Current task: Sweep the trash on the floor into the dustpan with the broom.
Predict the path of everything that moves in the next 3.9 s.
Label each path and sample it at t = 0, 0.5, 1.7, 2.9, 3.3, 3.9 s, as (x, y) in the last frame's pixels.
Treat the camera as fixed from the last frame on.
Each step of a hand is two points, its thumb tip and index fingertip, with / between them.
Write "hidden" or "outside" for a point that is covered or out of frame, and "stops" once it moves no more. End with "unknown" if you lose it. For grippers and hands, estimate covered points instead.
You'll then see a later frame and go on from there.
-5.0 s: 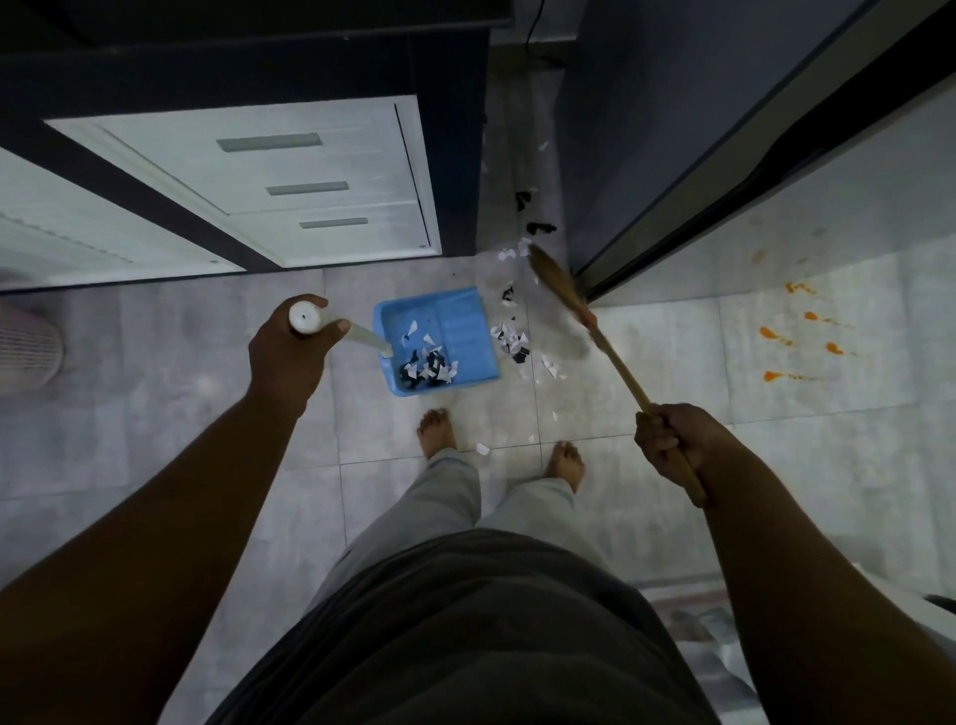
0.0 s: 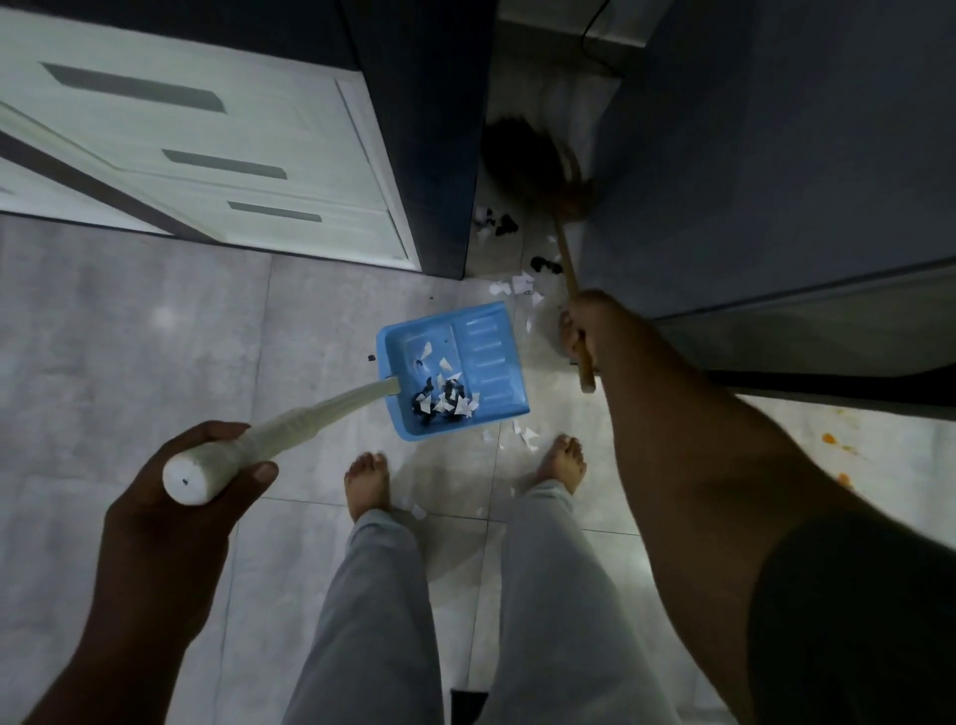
straw broom with wooden handle: (556, 217) (522, 358) (479, 484) (283, 561) (325, 621) (529, 664)
blue dustpan with long white handle: (445, 372) (424, 383) (261, 529) (163, 684) (70, 708) (240, 589)
black and white paper scraps: (517, 263) (492, 301) (443, 423) (428, 527) stops
left hand: (388, 447)/(379, 427) (338, 493)/(345, 463) (39, 503)/(46, 448) outside outside (241, 691)/(247, 650)
right hand: (569, 313)/(567, 318) (545, 492)/(538, 510) (523, 675)/(505, 696) (353, 681)/(333, 708) outside outside

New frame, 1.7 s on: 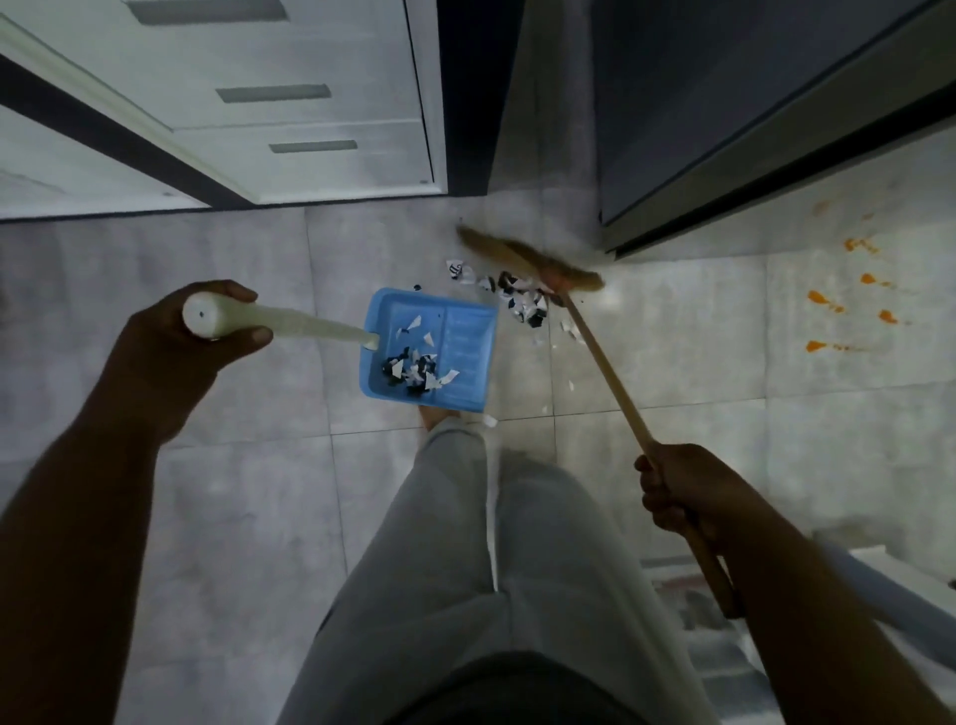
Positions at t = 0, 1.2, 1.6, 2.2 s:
straw broom with wooden handle: (575, 314) (428, 403) (464, 459) (640, 465)
blue dustpan with long white handle: (423, 350) (351, 524) (293, 539) (380, 461)
black and white paper scraps: (517, 297) (517, 399) stops
left hand: (265, 338)/(255, 299) (142, 579)/(122, 543) (93, 593)/(74, 559) (403, 538)/(396, 513)
right hand: (646, 452)/(635, 467) (502, 494)/(494, 509) (536, 563)/(530, 583) (648, 562)/(645, 568)

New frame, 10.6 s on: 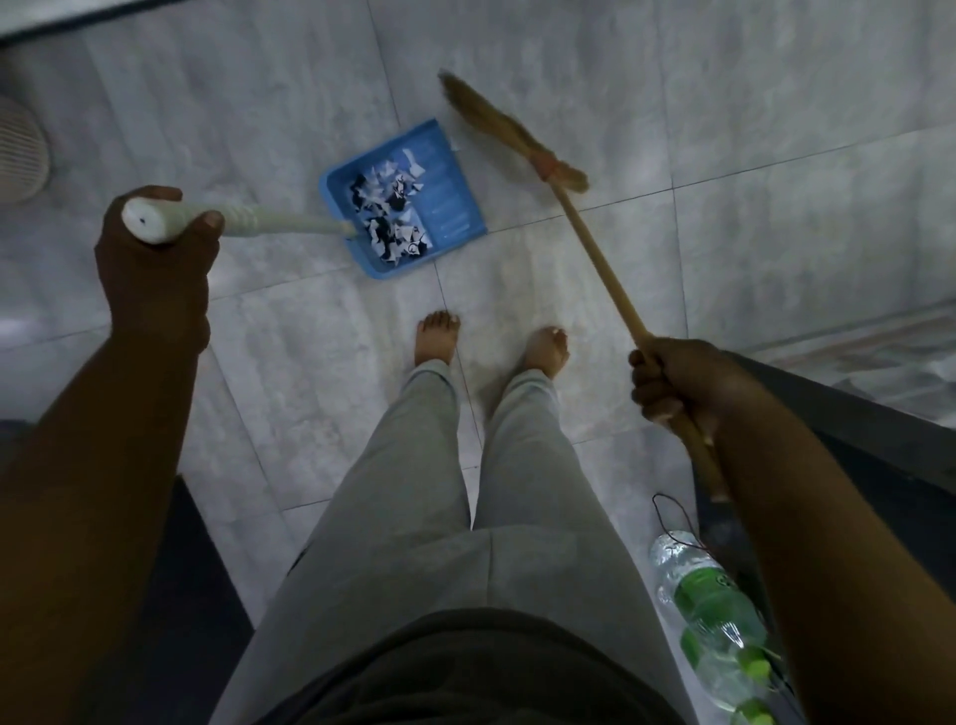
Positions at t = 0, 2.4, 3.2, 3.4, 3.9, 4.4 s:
straw broom with wooden handle: (565, 202) (400, 96) (217, 183) (145, 84) (177, 173) (200, 238)
blue dustpan with long white handle: hidden (250, 211) (139, 273) (107, 291) (137, 339) (159, 374)
black and white paper scraps: hidden (248, 232) (143, 292) (117, 310) (148, 356) (171, 391)
right hand: (641, 350)/(645, 360) (548, 230)/(542, 247) (422, 273)/(416, 289) (325, 144)/(312, 153) unknown

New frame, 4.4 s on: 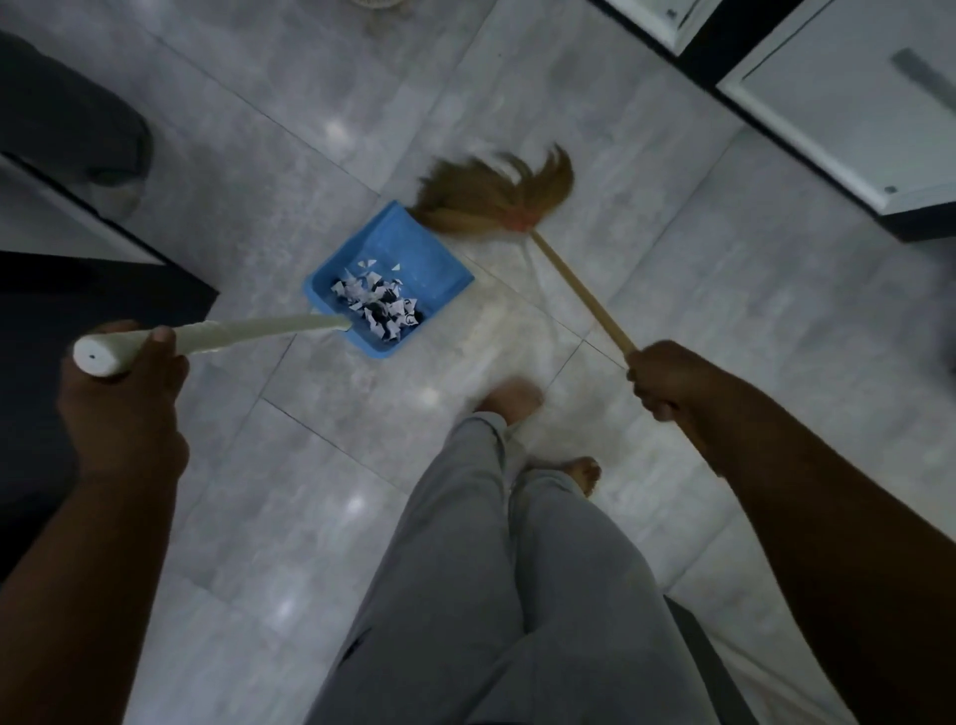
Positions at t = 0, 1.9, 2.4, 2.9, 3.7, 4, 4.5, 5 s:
straw broom with wooden handle: (541, 242) (860, 595) (814, 588) (806, 706) outside outside outside outside
blue dustpan with long white handle: (384, 283) hidden (857, 465) (893, 541) outside outside outside outside
black and white paper scraps: (378, 302) hidden (837, 461) (878, 531) outside outside outside outside
right hand: (629, 365)/(629, 384) outside outside outside outside outside outside outside

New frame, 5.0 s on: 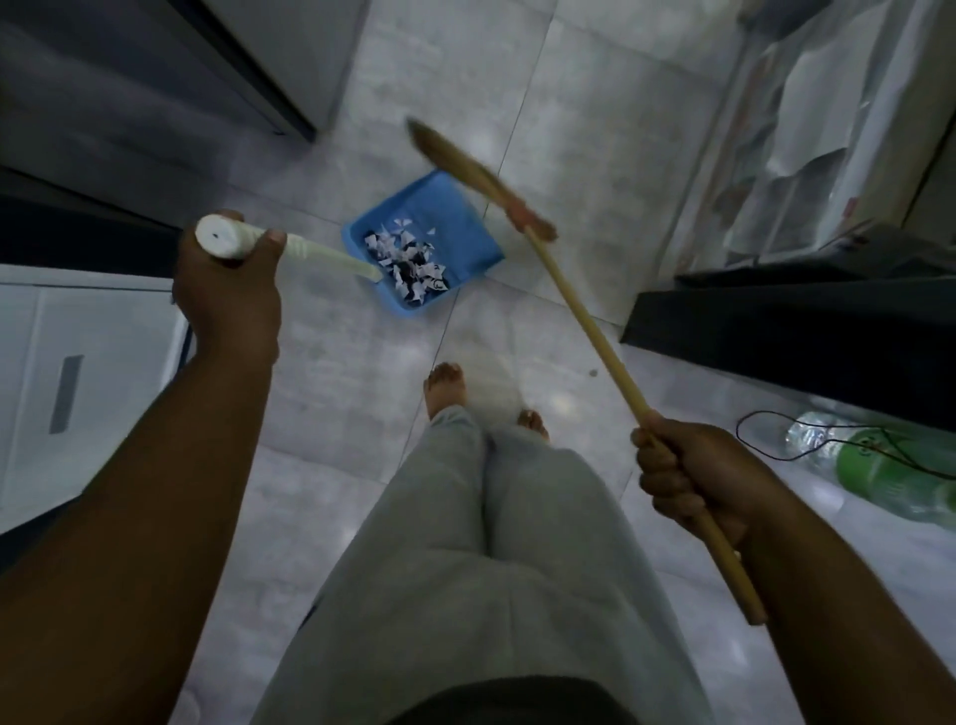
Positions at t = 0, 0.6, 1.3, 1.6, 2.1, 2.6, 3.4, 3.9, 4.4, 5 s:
straw broom with wooden handle: (541, 251) (619, 163) (714, 27) outside outside outside outside hidden hidden hidden
blue dustpan with long white handle: (417, 244) (465, 130) outside outside outside outside outside outside outside hidden
black and white paper scraps: (406, 262) (454, 150) (508, 0) outside outside outside outside outside outside hidden
left hand: (281, 229)/(243, 224) (317, 116)/(280, 101) outside outside outside outside outside unknown
right hand: (644, 424)/(649, 442) (657, 296)/(663, 297) (707, 166)/(723, 149) (689, 167)/(698, 165) (700, 31)/(703, 7) (686, 99)/(694, 92) outside unknown

